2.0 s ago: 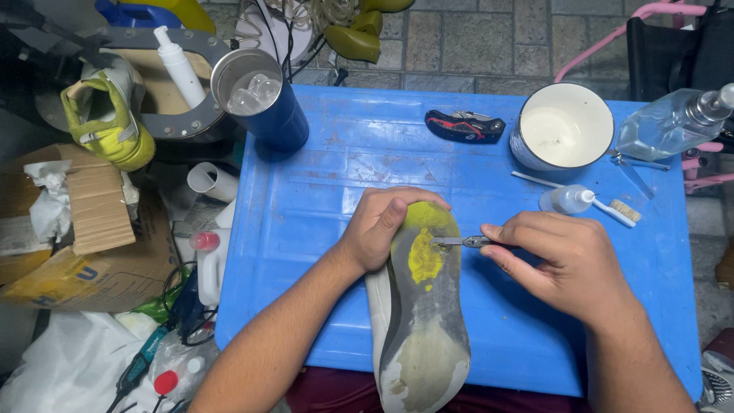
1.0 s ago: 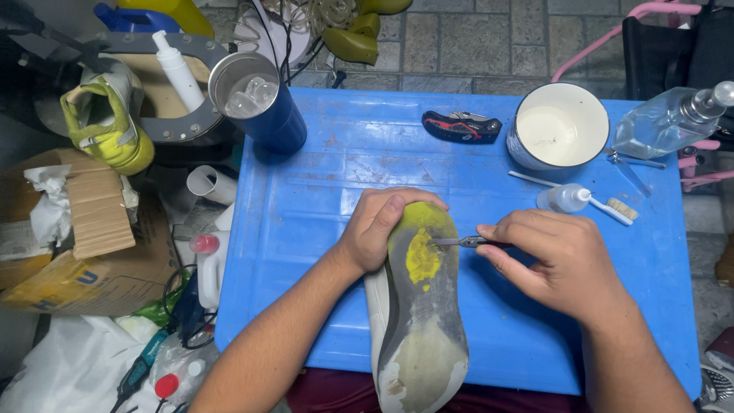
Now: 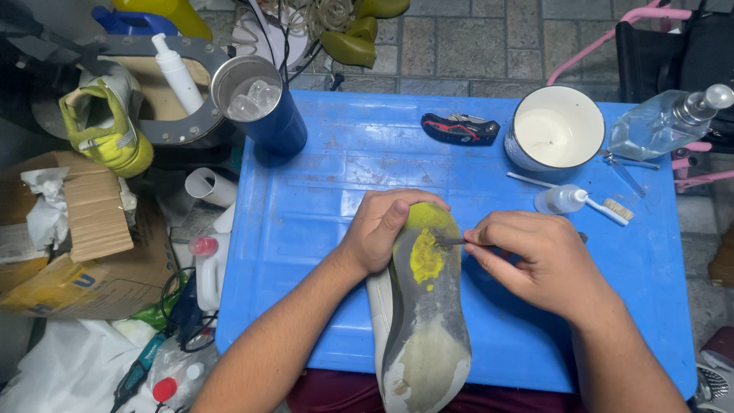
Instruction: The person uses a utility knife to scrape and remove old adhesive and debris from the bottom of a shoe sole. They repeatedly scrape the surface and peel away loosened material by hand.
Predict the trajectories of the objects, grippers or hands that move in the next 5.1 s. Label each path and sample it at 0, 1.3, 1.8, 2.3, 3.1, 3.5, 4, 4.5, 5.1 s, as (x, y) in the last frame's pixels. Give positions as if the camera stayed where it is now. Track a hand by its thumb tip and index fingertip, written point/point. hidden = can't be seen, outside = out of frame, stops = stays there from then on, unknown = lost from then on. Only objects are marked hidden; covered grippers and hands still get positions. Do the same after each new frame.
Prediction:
gray and red utility knife: (505, 240) (483, 239) (485, 240) (574, 262) (581, 267) stops
left hand: (405, 200)/(443, 208) (396, 201)/(441, 208) (395, 202)/(442, 208) (424, 251)/(437, 214) (431, 264)/(428, 242) (426, 264)/(421, 247) (434, 259)/(426, 252) (431, 265)/(429, 249) (434, 267)/(434, 242)
right hand: (471, 253)/(485, 249) (442, 249)/(481, 245) (456, 251)/(475, 244) (545, 259)/(550, 241) (423, 296)/(428, 194) (416, 299)/(428, 199) (433, 267)/(436, 242) (446, 253)/(449, 245) (447, 257)/(451, 251)

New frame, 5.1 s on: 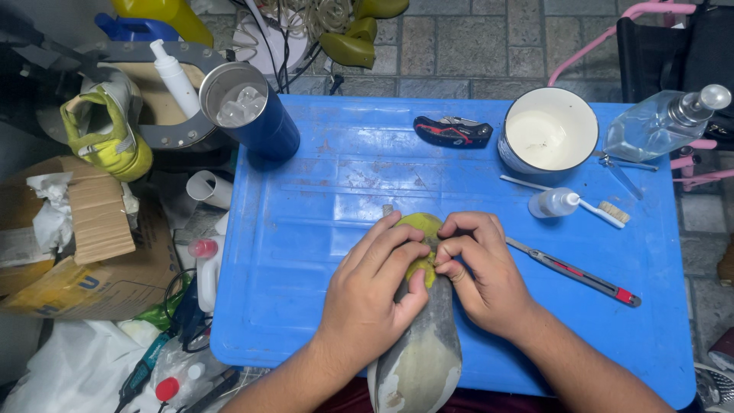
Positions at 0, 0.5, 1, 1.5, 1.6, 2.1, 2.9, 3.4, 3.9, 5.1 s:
gray and yellow shoe with worn sole: (420, 320) (417, 321) (417, 323) (416, 321) (416, 321) (416, 322) (419, 324) (416, 321) (420, 332) (381, 284)
left hand: (423, 275)/(422, 251) (430, 277)/(425, 260) (422, 275)/(425, 257) (428, 265)/(424, 262) (429, 267)/(425, 265) (420, 257)/(430, 245) (425, 281)/(426, 245) (412, 270)/(412, 254) (433, 280)/(430, 249) (423, 270)/(437, 218)
right hand: (438, 264)/(442, 258) (434, 265)/(440, 263) (436, 265)/(442, 262) (433, 278)/(432, 253) (432, 275)/(431, 251) (438, 265)/(441, 257) (437, 262)/(442, 259) (440, 260)/(442, 258) (443, 262)/(449, 255) (453, 247)/(455, 240)

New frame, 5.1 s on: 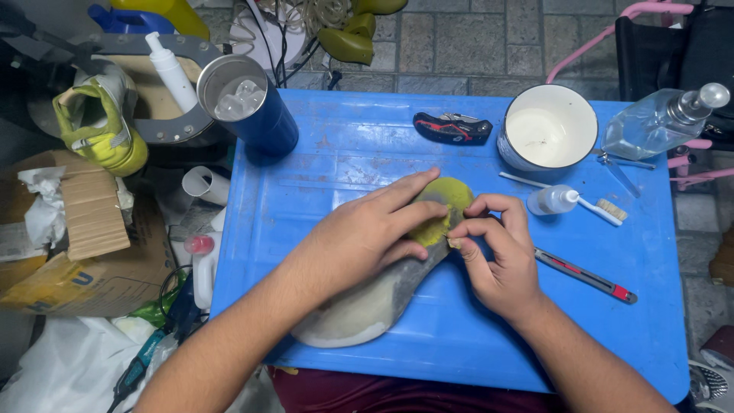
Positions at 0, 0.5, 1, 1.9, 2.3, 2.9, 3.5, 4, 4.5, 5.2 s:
gray and yellow shoe with worn sole: (384, 275) (379, 249) (376, 252) (380, 253) (376, 252) (378, 252) (362, 257) (360, 255) stops
left hand: (427, 260)/(441, 209) (448, 241)/(446, 222) (441, 233)/(436, 224) (443, 251)/(440, 233) (429, 246)/(429, 217) (446, 244)/(443, 228) (431, 265)/(436, 215) (434, 257)/(437, 218) (421, 258)/(430, 225) (434, 263)/(436, 229)
right hand: (456, 239)/(458, 232) (460, 245)/(463, 233) (459, 243)/(465, 218) (452, 237)/(453, 223) (457, 232)/(459, 226) (477, 231)/(482, 202) (438, 255)/(451, 190) (437, 252)/(449, 189) stops

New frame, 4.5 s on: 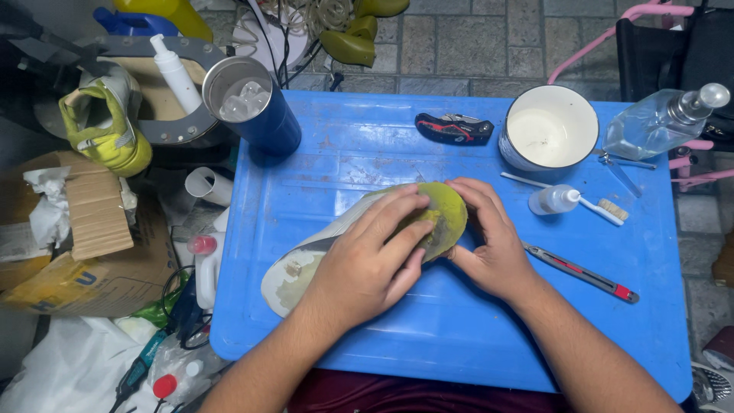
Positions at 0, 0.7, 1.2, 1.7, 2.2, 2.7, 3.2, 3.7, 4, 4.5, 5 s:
gray and yellow shoe with worn sole: (360, 247) (358, 252) (359, 247) (360, 245) (358, 245) (359, 244) (365, 242) (383, 256) (397, 259) (415, 258) (412, 256)
left hand: (420, 256)/(429, 224) (434, 261)/(435, 228) (431, 252)/(427, 226) (432, 255)/(427, 240) (423, 246)/(421, 223) (420, 239)/(419, 220) (434, 239)/(423, 227) (437, 222)/(427, 213) (438, 216)/(431, 206) (437, 213)/(441, 183) (446, 213)/(449, 187)
right hand: (433, 249)/(449, 186) (437, 246)/(448, 189) (436, 248)/(448, 187) (433, 250)/(447, 185) (431, 250)/(446, 187) (429, 252)/(454, 187) (421, 254)/(434, 226) (435, 229)/(440, 213) (448, 215)/(448, 205) (458, 194)/(458, 194) (457, 192)/(459, 192)

